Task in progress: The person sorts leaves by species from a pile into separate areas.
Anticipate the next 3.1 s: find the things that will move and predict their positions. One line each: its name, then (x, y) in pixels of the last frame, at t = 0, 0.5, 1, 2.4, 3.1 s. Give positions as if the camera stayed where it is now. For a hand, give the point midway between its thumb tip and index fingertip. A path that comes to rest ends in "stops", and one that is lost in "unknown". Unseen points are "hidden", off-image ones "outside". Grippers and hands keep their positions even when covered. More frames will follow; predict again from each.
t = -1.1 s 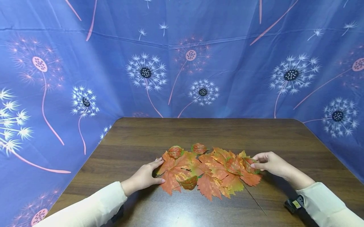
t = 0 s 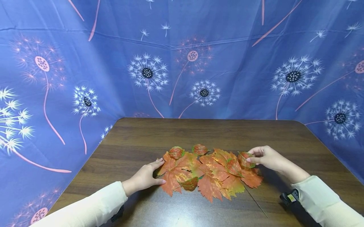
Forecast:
small oval red-green leaf: (246, 160) (248, 155) (253, 151) (259, 148) (260, 148)
right hand: (250, 161) (252, 155) (256, 152) (265, 149) (266, 149)

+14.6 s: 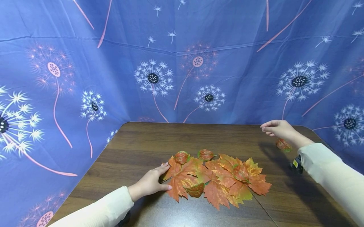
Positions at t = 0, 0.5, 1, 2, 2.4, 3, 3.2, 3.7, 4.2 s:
right hand: (265, 127) (262, 128) (253, 127) (246, 128) (242, 130) (233, 136) (231, 138) (223, 140) (219, 144)

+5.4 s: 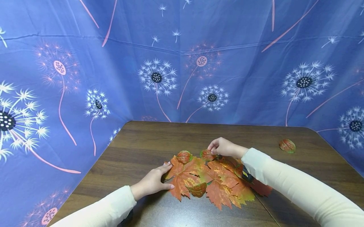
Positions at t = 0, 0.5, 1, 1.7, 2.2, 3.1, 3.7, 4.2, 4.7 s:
small oval red-green leaf: (208, 155) (209, 155) (209, 155) (208, 150) (208, 149) (213, 148) (218, 145) (223, 144) (228, 144)
right hand: (214, 153) (213, 154) (213, 153) (213, 148) (212, 147) (218, 146) (223, 143) (228, 143) (234, 143)

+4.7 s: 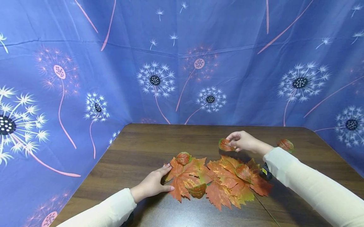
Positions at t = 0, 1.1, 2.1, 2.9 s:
small oval red-green leaf: (226, 145) (238, 143) (246, 138) (259, 135)
right hand: (232, 143) (244, 141) (254, 137) (266, 133)

